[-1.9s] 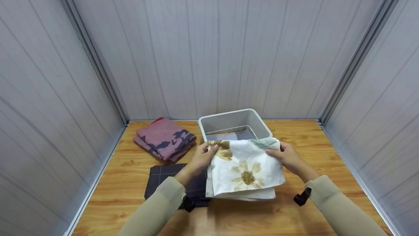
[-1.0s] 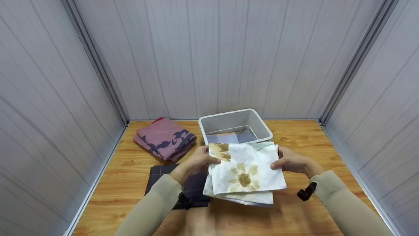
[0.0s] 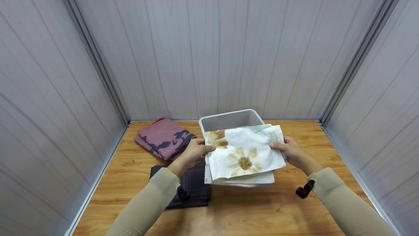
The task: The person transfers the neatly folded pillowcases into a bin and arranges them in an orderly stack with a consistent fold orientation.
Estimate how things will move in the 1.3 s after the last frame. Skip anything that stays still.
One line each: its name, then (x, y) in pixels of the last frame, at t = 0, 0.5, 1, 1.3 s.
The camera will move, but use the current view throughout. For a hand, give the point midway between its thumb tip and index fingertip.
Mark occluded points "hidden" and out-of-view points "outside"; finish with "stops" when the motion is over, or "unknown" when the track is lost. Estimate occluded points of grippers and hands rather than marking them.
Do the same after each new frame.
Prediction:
white floral pillowcase: (244, 154) (243, 154) (241, 148) (241, 141)
left hand: (213, 145) (214, 145) (212, 138) (209, 134)
right hand: (266, 143) (264, 143) (263, 136) (264, 130)

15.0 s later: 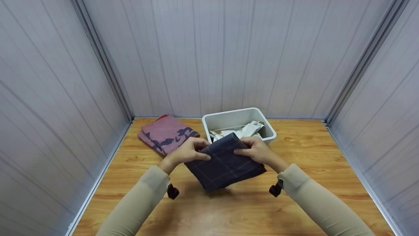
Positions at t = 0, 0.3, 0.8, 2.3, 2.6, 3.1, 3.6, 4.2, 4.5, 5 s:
dark checked pillowcase: (225, 163) (231, 160) (235, 155) (235, 150) (235, 154) (234, 156) (235, 154) (237, 141) (238, 135) (239, 128)
left hand: (210, 153) (205, 158) (204, 160) (206, 145) (207, 146) (208, 146) (207, 144) (207, 136) (209, 131) (210, 124)
right hand: (232, 150) (237, 148) (245, 143) (253, 139) (251, 144) (250, 155) (252, 154) (258, 138) (259, 131) (260, 121)

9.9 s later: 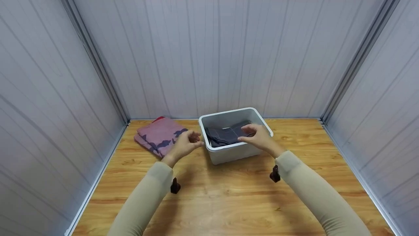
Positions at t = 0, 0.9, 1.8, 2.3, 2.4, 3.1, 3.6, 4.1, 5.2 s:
left hand: (201, 138) (193, 150) (174, 148) (175, 150) (176, 150) (176, 151) (174, 151) (173, 151) (172, 158)
right hand: (238, 134) (228, 144) stops

